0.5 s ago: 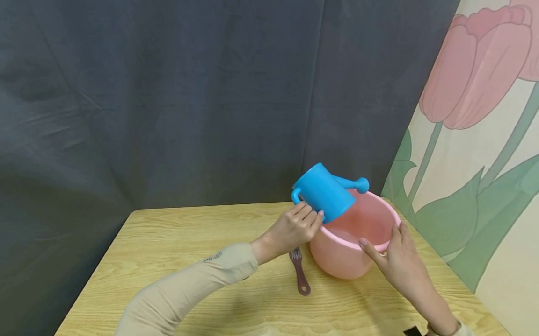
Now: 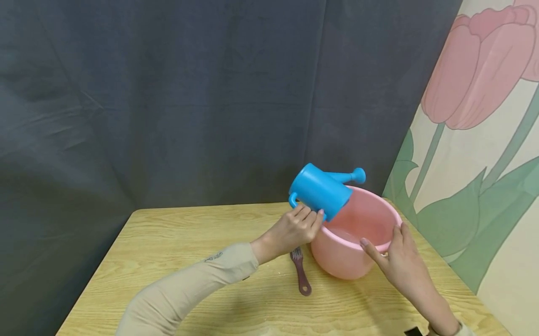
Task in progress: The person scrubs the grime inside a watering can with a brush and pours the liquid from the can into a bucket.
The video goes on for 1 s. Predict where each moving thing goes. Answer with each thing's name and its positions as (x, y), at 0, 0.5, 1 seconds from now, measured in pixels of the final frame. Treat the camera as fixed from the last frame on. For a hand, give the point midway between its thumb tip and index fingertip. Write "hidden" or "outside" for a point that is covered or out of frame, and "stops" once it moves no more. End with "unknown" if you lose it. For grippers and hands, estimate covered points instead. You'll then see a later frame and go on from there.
left hand: (326, 216) (323, 213) (316, 204)

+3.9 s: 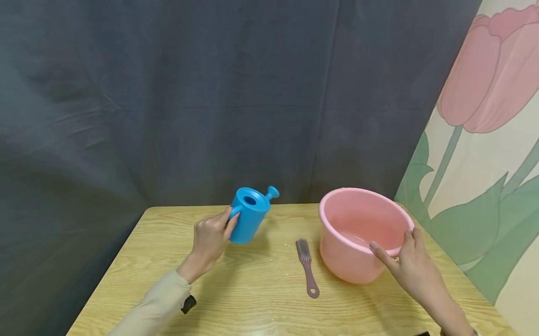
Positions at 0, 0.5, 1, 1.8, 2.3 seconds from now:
blue plastic watering can: (248, 216) (229, 223) (216, 229) (204, 240) (202, 246)
left hand: (241, 219) (222, 226) (208, 234) (197, 245) (195, 257)

